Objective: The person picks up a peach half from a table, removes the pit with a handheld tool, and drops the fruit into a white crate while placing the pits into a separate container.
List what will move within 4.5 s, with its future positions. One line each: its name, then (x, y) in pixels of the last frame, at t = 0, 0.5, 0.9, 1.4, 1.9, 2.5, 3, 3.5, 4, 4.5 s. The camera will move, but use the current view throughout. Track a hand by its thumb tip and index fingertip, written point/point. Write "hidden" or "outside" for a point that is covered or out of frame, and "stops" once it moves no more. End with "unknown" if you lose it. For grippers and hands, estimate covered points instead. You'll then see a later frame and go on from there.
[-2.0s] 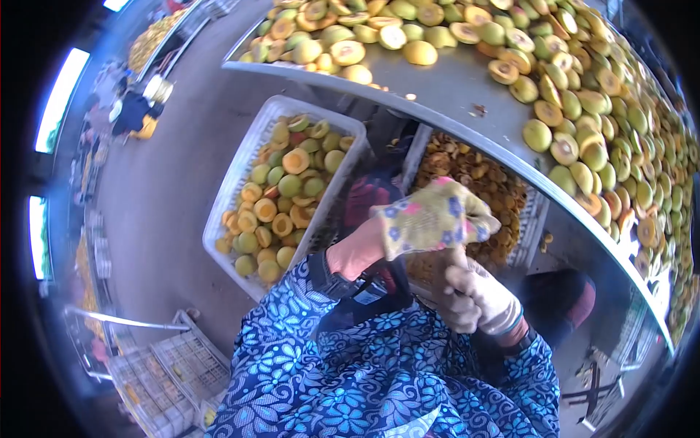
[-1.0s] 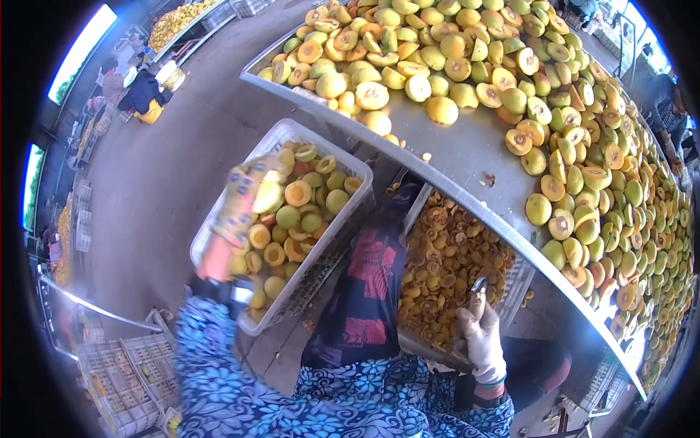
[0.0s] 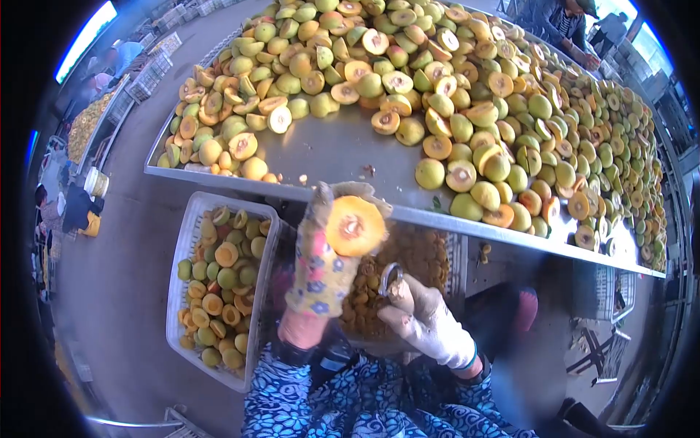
pitting tool with metal loop: (395, 286) (399, 285) (395, 288) (399, 284) (385, 306) (386, 308) (380, 321) (373, 298) (363, 303) (379, 289)
large yellow peach half: (354, 226) (397, 267) (393, 271) (397, 269) (389, 292) (379, 297) (383, 300) (199, 323) hidden hidden
orange-fleshed peach half: (242, 146) (242, 146) (242, 146) (242, 146) (242, 146) (242, 146) (242, 146) (242, 146) (250, 144) (312, 191)
left hand: (324, 192)/(365, 191) (375, 248)/(401, 241) (376, 248)/(396, 248) (392, 262)/(391, 231) (374, 272)/(404, 267) (362, 266)/(396, 267) (384, 277)/(394, 283) (205, 317)/(195, 295) (249, 142)/(233, 127) (308, 178)/(301, 157)
right hand: (384, 311)/(387, 299) (390, 308)/(391, 290) (389, 314)/(382, 296) (400, 308)/(399, 290) (386, 326)/(383, 333) (391, 329)/(387, 341) (382, 338)/(383, 352) (372, 315)/(378, 314) (365, 320)/(369, 308) (375, 319)/(372, 305)

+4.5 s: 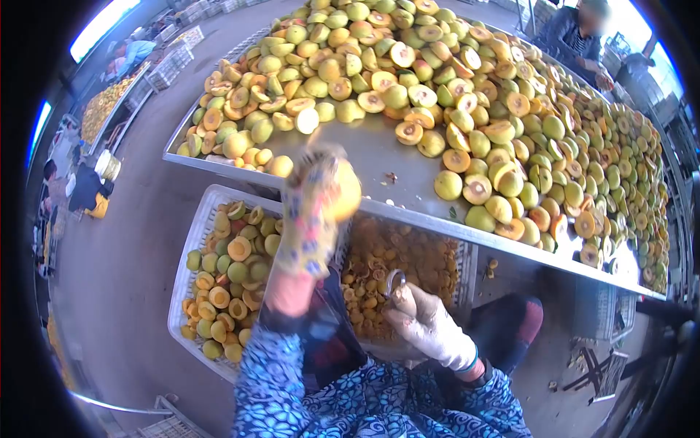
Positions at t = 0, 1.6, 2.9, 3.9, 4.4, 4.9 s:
pitting tool with metal loop: (398, 289) (408, 288) (422, 284) (398, 309) (410, 325) (391, 317)
pale yellow peach half: (307, 120) (307, 120) (416, 258) (400, 291) hidden hidden
left hand: (341, 177)/(335, 157) (230, 287)/(221, 265) (395, 241)/(418, 231) (400, 276)/(409, 272) (426, 301)/(427, 297) (418, 275)/(407, 292)
right hand: (392, 317)/(389, 304) (402, 310)/(408, 309) (413, 306)/(421, 293) (396, 327)/(390, 332) (403, 339)/(390, 340) (385, 335)/(388, 341)

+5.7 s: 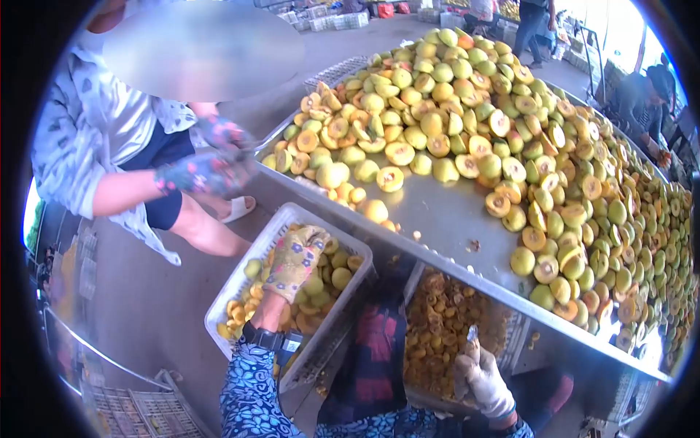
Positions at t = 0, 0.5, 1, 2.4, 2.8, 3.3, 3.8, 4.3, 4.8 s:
pitting tool with metal loop: (472, 344) (452, 339) hidden hidden hidden (559, 265) (545, 275) (525, 269) (503, 262)
green peach half with red blush: (523, 261) (523, 261) (523, 261) (523, 261) (477, 253) (469, 251) stops
left hand: (328, 238)/(324, 227) (351, 183)/(342, 176) (352, 182)/(351, 177) (445, 322)/(446, 318) (415, 291)/(425, 285) (406, 259)/(430, 255) (411, 272)/(434, 275) (409, 283)/(430, 294) (349, 176)/(344, 171)
right hand: (461, 360)/(462, 366) (442, 351)/(444, 338) (456, 346)/(452, 330) (583, 267)/(585, 259) (547, 247)/(545, 242) (551, 280)/(551, 274) (541, 293)/(542, 281) (548, 283)/(550, 272) (505, 276)/(507, 261)

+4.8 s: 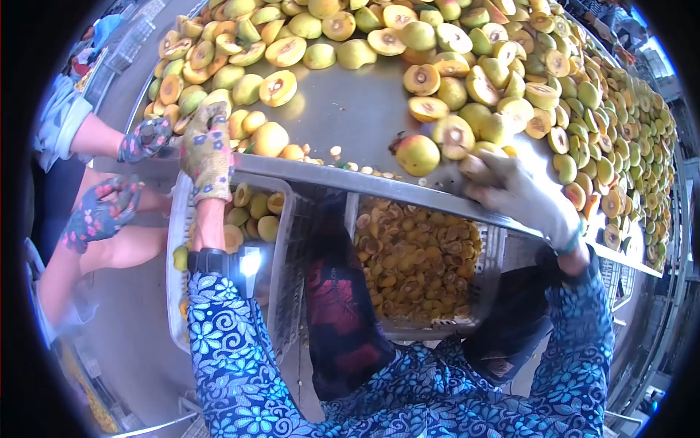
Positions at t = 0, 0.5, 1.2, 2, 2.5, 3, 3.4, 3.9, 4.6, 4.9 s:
pitting tool with metal loop: (472, 166) (470, 203) (390, 100) (265, 110) (315, 103) (338, 85) (333, 91) (339, 86) (295, 86) (217, 97)
pitting tool with white wrapped handle: hidden hidden hidden hidden hidden hidden (199, 139) (191, 132) (175, 117) (160, 150)
left hand: (221, 108)/(216, 104) (220, 111)/(216, 109) (219, 109)/(222, 120) (201, 135)/(191, 134) (231, 144)/(224, 140) (217, 134)/(207, 130) (200, 128)/(196, 124) (200, 131)/(206, 121) (157, 151)/(142, 138) (146, 198)/(132, 190)
right hand: (480, 187)/(476, 163) (463, 236)/(469, 210) (396, 123)/(389, 91) (266, 137)/(271, 105) (294, 119)/(297, 115) (316, 109)/(316, 116) (316, 121)/(314, 112) (318, 102)/(315, 108) (285, 128)/(289, 98) (213, 148)/(215, 84)

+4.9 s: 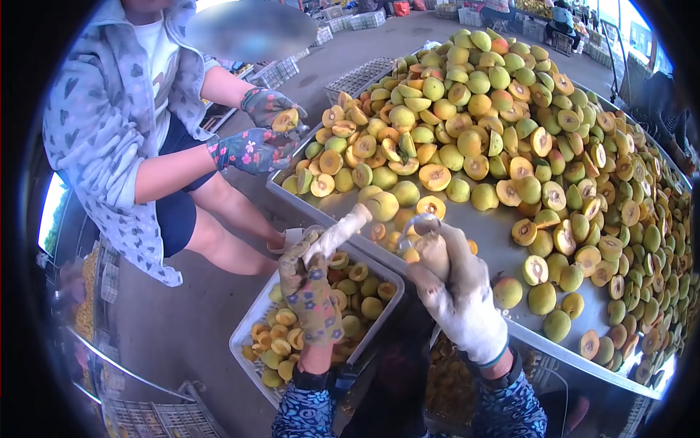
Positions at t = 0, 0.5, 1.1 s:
pitting tool with metal loop: (427, 241) (410, 228) (437, 222)
pitting tool with white wrapped handle: (343, 229) (327, 230) (387, 235)
left hand: (319, 256)/(309, 243) (325, 250)/(308, 238) (381, 223)/(371, 220)
right hand: (418, 269)/(425, 230) (391, 261)/(400, 225) (430, 242)/(429, 226)

